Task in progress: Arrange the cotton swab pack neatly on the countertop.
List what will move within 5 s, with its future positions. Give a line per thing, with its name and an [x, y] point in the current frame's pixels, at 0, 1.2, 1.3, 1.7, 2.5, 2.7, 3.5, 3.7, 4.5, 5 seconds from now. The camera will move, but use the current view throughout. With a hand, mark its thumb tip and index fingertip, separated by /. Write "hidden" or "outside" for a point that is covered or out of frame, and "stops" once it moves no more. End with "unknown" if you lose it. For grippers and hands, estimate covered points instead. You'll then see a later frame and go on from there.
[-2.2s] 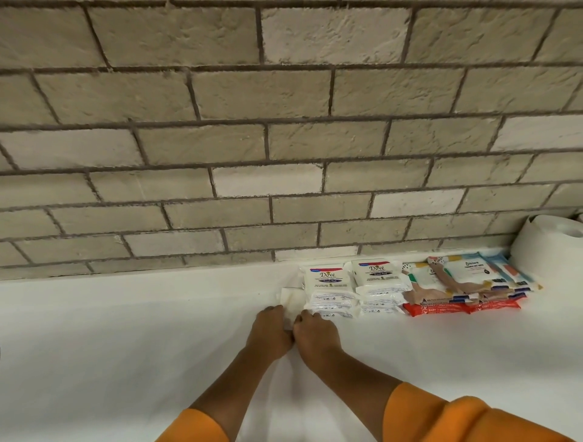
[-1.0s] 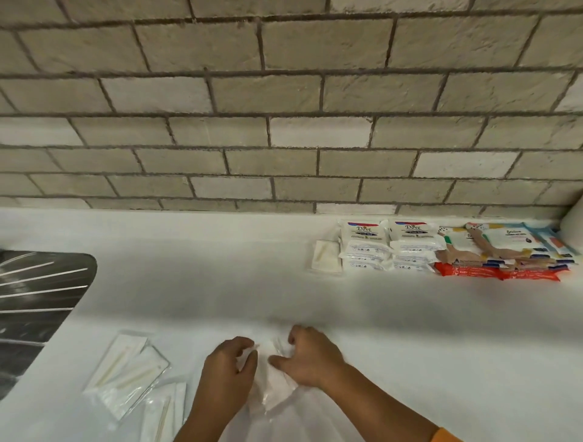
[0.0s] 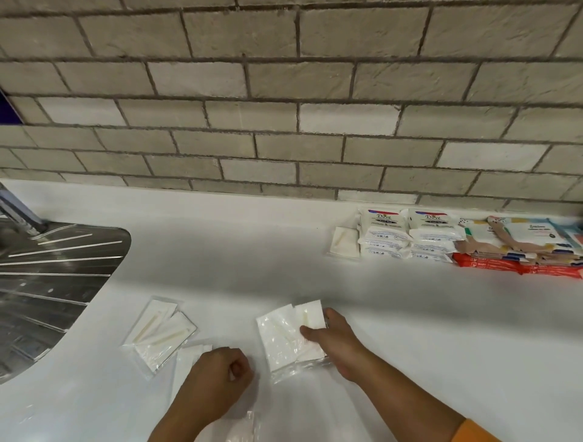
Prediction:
bunch of cotton swab packs: [291, 337] [302, 335] [304, 331] [304, 336] [295, 322] [291, 317] [304, 298] [312, 279] [320, 236] [316, 238]
clear cotton swab pack: [242, 428] [260, 344] [269, 335] [274, 310] hidden hidden hidden hidden hidden hidden
left hand: [258, 384]/[247, 381] [249, 327]/[247, 314] [258, 327]/[250, 307] [262, 312]/[259, 304] [291, 318]/[273, 282] [284, 316]/[266, 279] [303, 299]/[283, 275] [310, 294]/[309, 280] [315, 245]/[310, 240] [312, 245]/[299, 231]
right hand: [301, 332]/[307, 318] [306, 331]/[299, 318] [306, 330]/[298, 319] [308, 326]/[300, 315] [303, 298]/[286, 306] [315, 301]/[304, 297] [322, 298]/[319, 278] [326, 280]/[329, 265] [348, 267]/[343, 257] [345, 269]/[340, 250]

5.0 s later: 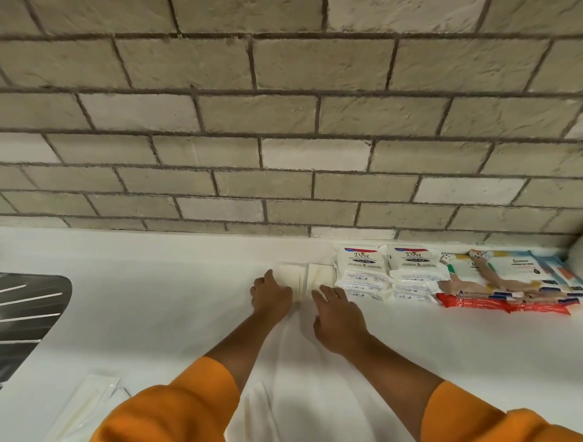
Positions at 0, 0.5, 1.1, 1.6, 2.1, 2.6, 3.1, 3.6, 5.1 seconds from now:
clear cotton swab pack: outside outside outside outside [266, 435] [280, 410] [303, 381] [314, 315] [321, 278]
clear cotton swab pack: [253, 415] [253, 415] [253, 415] [253, 415] outside outside [206, 414] [269, 314] [288, 283]
left hand: [284, 290]/[269, 273] [239, 337]/[247, 334] outside outside outside outside [204, 411]/[193, 430] [260, 330]/[256, 314] [284, 299]/[273, 287]
right hand: [321, 319]/[315, 295] [278, 373]/[288, 370] outside/[265, 434] [272, 438]/[279, 410] [280, 419]/[276, 418] [292, 397]/[291, 397] [306, 383]/[308, 377] [315, 329]/[317, 318] [312, 322]/[313, 319]

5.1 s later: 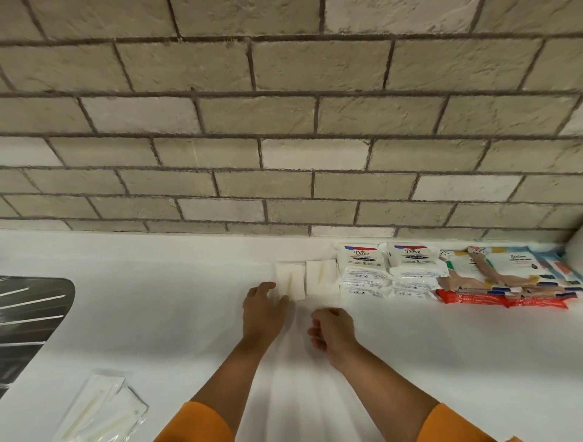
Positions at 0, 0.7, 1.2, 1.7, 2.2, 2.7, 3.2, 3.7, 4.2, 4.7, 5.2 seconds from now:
clear cotton swab pack: [89, 404] [89, 404] [106, 393] [187, 394] [255, 335] [276, 288] [289, 279] [290, 276] [284, 273] [250, 276] [203, 274]
clear cotton swab pack: [117, 419] [117, 419] [127, 417] [209, 418] [270, 355] [306, 292] [322, 279] [321, 279] [313, 277] [284, 277] [274, 276]
left hand: [285, 298]/[274, 286] [192, 403]/[202, 395] [129, 413]/[74, 418] [214, 399]/[204, 404] [251, 368]/[251, 348] [268, 296]/[266, 292] [287, 287]/[266, 281] [301, 286]/[286, 287] [287, 282]/[281, 282] [252, 285]/[244, 286] [202, 280]/[185, 282]
right hand: [313, 320]/[315, 317] [267, 384]/[268, 371] [248, 412]/[250, 396] [237, 432]/[240, 428] [279, 371]/[276, 369] [314, 302]/[316, 309] [332, 303]/[330, 306] [326, 291]/[328, 301] [315, 287]/[322, 298] [288, 284]/[290, 295] [281, 284]/[284, 293]

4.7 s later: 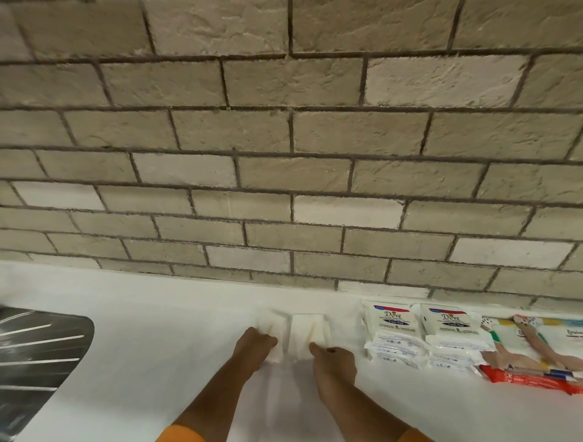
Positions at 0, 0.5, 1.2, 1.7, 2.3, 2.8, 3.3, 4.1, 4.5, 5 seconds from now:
clear cotton swab pack: [271, 332] [223, 325] [216, 328] [216, 328] [219, 327] [201, 321] [181, 322] [176, 324] stops
clear cotton swab pack: [307, 335] [297, 333] [297, 333] [299, 327] [271, 330] [245, 328] [222, 325] [221, 325] [216, 324] [211, 324]
left hand: [272, 341]/[264, 341] [221, 331]/[203, 332] [259, 322]/[251, 317] [292, 342]/[284, 345] [239, 345]/[214, 322] [204, 338]/[199, 322] [190, 339]/[170, 316] [218, 361]/[213, 344] [225, 349]/[197, 333] [223, 355]/[204, 341]
right hand: [311, 343]/[313, 357] [304, 343]/[306, 353] [312, 336]/[329, 335] [300, 336]/[312, 337] [277, 333]/[291, 334] [250, 330]/[263, 328] [231, 324]/[239, 331] [237, 331]/[237, 339] [226, 330]/[228, 338] [236, 320]/[236, 326]

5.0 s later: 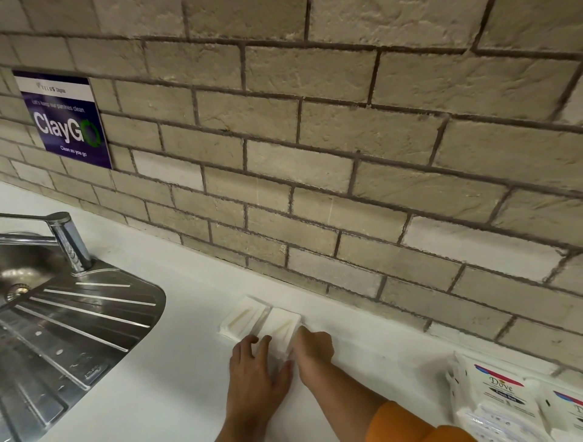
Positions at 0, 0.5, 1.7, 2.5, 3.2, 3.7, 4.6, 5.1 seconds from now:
stack of white Dove wipes: [498, 398] [498, 398] [498, 398] [498, 400] [418, 369] [360, 346] [348, 342] [348, 342]
stack of white Dove wipes: [564, 415] [564, 415] [564, 415] [580, 430] [487, 392] [420, 365] [413, 368] [413, 368]
left hand: [288, 368]/[270, 346] [279, 361]/[267, 346] [478, 415]/outside [526, 396]/[502, 400] [430, 356]/[423, 375] [372, 334]/[365, 348] [403, 382]/[389, 390] outside
right hand: [303, 332]/[301, 339] [298, 330]/[291, 338] outside outside [504, 386]/[487, 394] [430, 360]/[421, 373] [499, 411]/[460, 441] outside

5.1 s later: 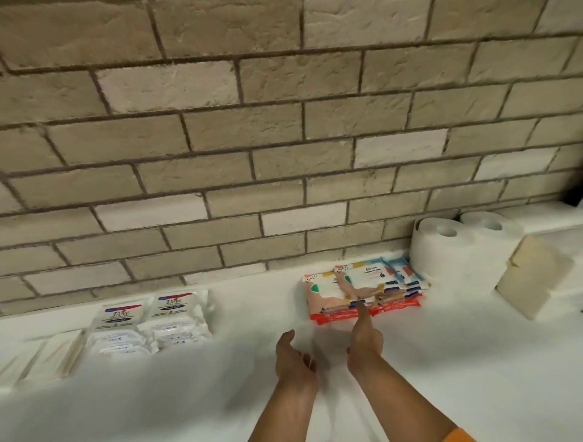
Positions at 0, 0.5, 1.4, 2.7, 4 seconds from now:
pile of colorful wipe packs: [364, 289] [366, 287] [332, 293] [300, 301] [300, 301]
stack of toilet paper rolls: [440, 252] [440, 252] [440, 252] [440, 252] [412, 258]
stack of toilet paper rolls: [487, 246] [487, 246] [487, 246] [487, 246] [467, 253]
left hand: [298, 331]/[301, 343] [355, 283]/[356, 284] [316, 287]/[314, 295] [302, 328]/[304, 340] [438, 293]/[395, 273]
right hand: [361, 302]/[354, 325] [399, 268]/[391, 283] [358, 285]/[365, 292] [353, 322]/[351, 324] [452, 289]/[469, 279]

